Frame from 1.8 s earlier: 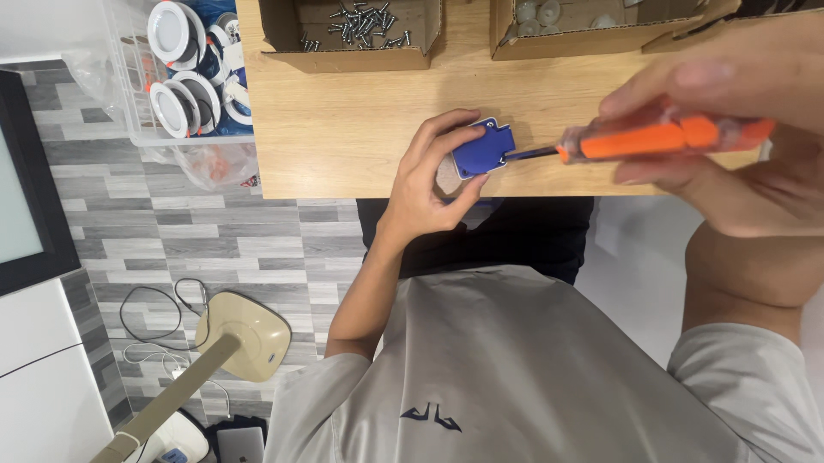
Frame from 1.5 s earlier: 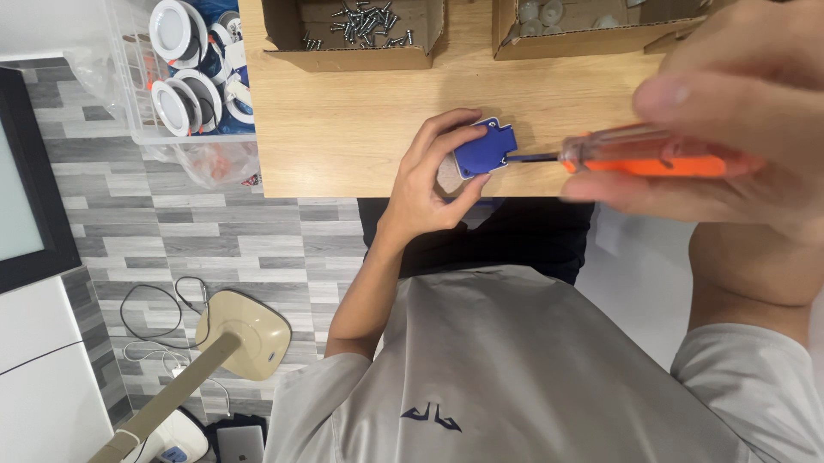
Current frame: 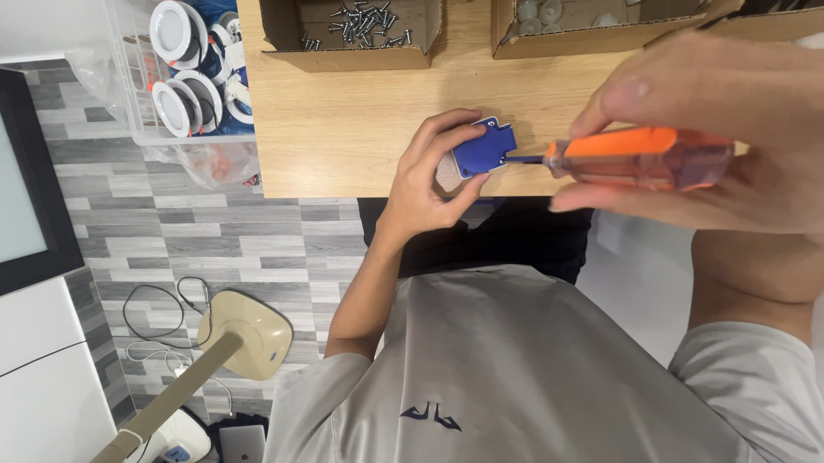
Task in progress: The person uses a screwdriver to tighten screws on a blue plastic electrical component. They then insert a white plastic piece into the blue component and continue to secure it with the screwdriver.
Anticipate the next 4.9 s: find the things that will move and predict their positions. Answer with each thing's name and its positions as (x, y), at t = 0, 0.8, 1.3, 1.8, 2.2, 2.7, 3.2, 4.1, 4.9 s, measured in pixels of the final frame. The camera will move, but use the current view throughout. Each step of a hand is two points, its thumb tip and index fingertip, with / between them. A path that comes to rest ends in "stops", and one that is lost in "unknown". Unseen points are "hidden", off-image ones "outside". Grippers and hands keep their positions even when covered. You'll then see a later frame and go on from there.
orange-handled screwdriver: (612, 158) (598, 172) (594, 190) (595, 170) (589, 166) (584, 183) (528, 159) (587, 199) (596, 215)
right hand: (567, 206)/(562, 143) (555, 206)/(582, 118) (610, 189)/(581, 182) (516, 190)/(600, 125) (591, 189)/(574, 136) (530, 217)/(583, 149) (560, 206)/(549, 159) (591, 195)/(538, 161) (589, 182)/(532, 169)

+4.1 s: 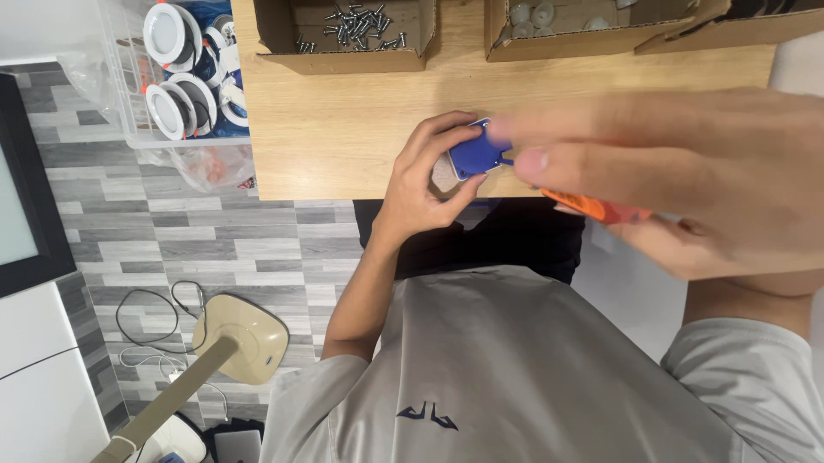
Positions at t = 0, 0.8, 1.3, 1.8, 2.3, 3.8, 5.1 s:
orange-handled screwdriver: (579, 201) (588, 216) (574, 214) (586, 208) (550, 183) outside (592, 54)
blue plastic electrical component: (478, 152) (478, 153) (480, 152) (479, 151) (480, 150) (476, 130) (473, 134)
small metal screw: (498, 162) (498, 163) (498, 163) (497, 161) (499, 159) (503, 128) (503, 128)
left hand: (483, 172)/(477, 131) (484, 173)/(478, 132) (483, 174)/(477, 133) (484, 172)/(477, 133) (488, 173)/(474, 134) (502, 160)/(463, 123) (485, 181)/(442, 125)
right hand: (583, 197)/(532, 164) (582, 185)/(525, 171) (513, 216)/(535, 172) (589, 201)/(543, 179) (517, 182)/(546, 149) (458, 15)/outside (615, 54)/(713, 41)

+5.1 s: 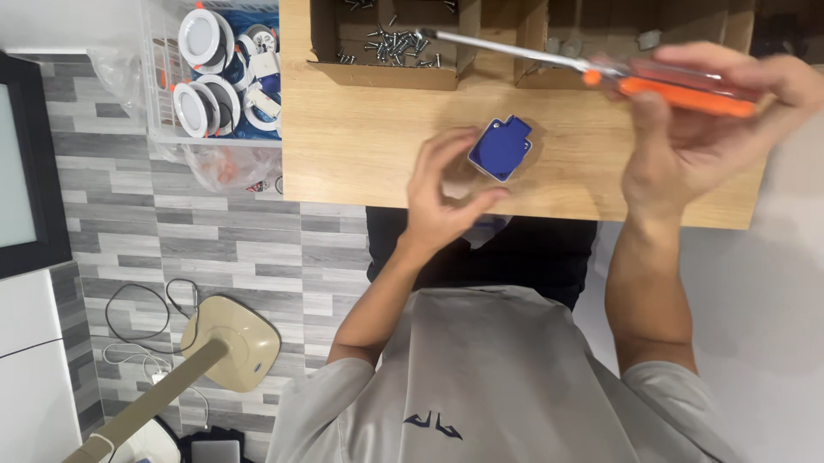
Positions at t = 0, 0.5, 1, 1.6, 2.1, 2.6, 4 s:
orange-handled screwdriver: (624, 80) (646, 174) (641, 190) (600, 210) (466, 220) (286, 158) (426, 98)
small metal screw: (421, 33) (450, 156) (460, 184) (458, 227) (455, 199) (452, 161) (486, 153)
left hand: (507, 193)/(472, 137) (452, 172)/(438, 152) (461, 188)/(458, 187) (493, 242)/(479, 205) (475, 242)/(455, 188) (339, 81)/(368, 96) (514, 114)/(429, 1)
right hand: (646, 81)/(736, 76) (687, 185)/(755, 167) (666, 203)/(743, 181) (602, 231)/(599, 200) (469, 246)/(481, 179) (469, 181)/(493, 127) (471, 180)/(493, 128)

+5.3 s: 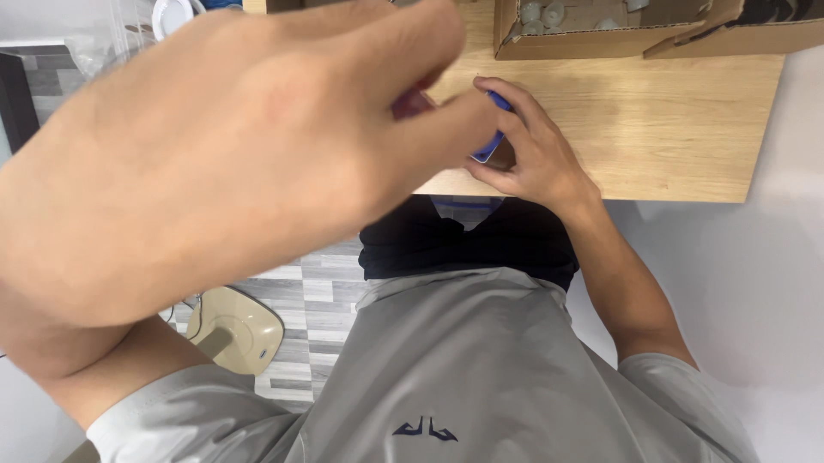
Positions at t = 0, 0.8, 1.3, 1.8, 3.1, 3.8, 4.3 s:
orange-handled screwdriver: (412, 105) (434, 117) (447, 124) (419, 101) (439, 145) (438, 108) (438, 67)
blue plastic electrical component: (492, 132) (483, 133) (476, 124) (490, 143) (481, 134) (491, 99) (493, 116)
left hand: (403, 135)/(341, 28) (377, 138)/(341, 45) (447, 95)/(428, 12) (383, 148)/(381, 76) (435, 112)/(467, 68) (424, 93)/(472, 67) (389, 124)/(449, 112)
right hand: (464, 157)/(474, 110) (457, 160)/(476, 104) (466, 133)/(461, 111) (464, 159)/(477, 107) (467, 173)/(474, 120) (461, 158)/(480, 89) (465, 154)/(481, 106)

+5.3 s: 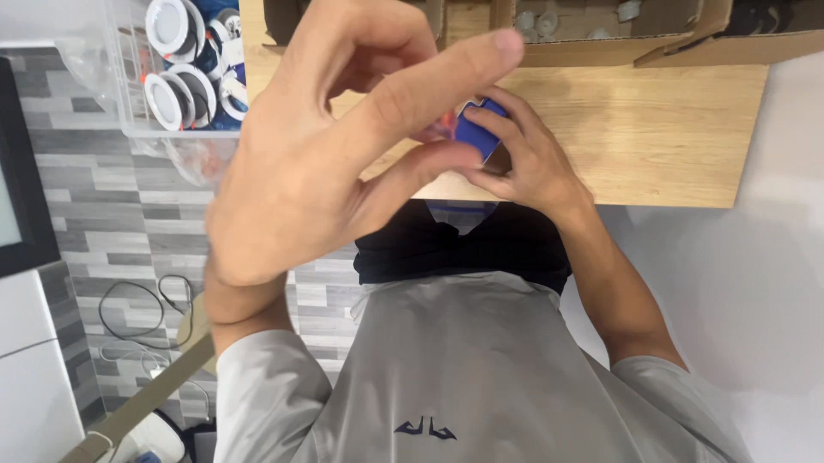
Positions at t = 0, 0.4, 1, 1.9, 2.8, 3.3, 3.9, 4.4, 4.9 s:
orange-handled screwdriver: (438, 125) (448, 128) (456, 146) (449, 113) (458, 115) (450, 142) (107, 71) (208, 21) (229, 21)
left hand: (476, 142)/(496, 42) (467, 122)/(487, 54) (475, 145)/(462, 84) (499, 144)/(437, 71) (481, 140)/(429, 67) (429, 158)/(438, 93) (134, 82)/(48, 60) (243, 9)/outside (267, 9)/outside
right hand: (454, 164)/(471, 110) (458, 161)/(476, 113) (464, 167)/(475, 114) (461, 164)/(474, 113) (456, 166)/(478, 109) (459, 163)/(480, 124) stops

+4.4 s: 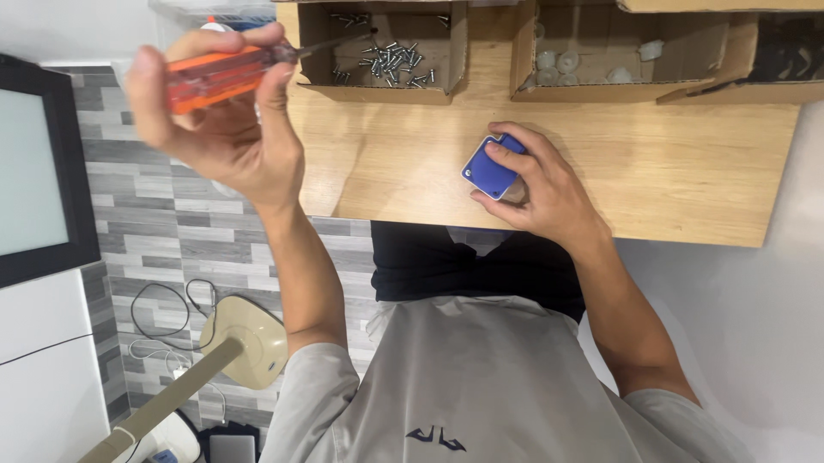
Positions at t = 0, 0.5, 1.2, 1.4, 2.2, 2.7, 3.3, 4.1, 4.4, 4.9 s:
orange-handled screwdriver: (245, 72) (262, 68) (261, 69) (253, 76) (305, 236) (382, 253) (374, 246) stops
small metal screw: hidden hidden hidden (376, 33) (500, 145) (540, 205) (538, 203) stops
left hand: (275, 56)/(142, 59) (297, 54)/(198, 45) (293, 56)/(195, 50) (280, 62)/(167, 70) (329, 238)/(172, 289) (394, 267)/(284, 270) (380, 261)/(278, 255) (378, 257)/(280, 249) stops
right hand: (473, 195)/(491, 150) (473, 194)/(492, 150) (473, 194)/(491, 149) (473, 195)/(491, 150) (490, 206)/(520, 147) (527, 201)/(548, 193) (538, 201)/(544, 202) (531, 207)/(549, 205) stops

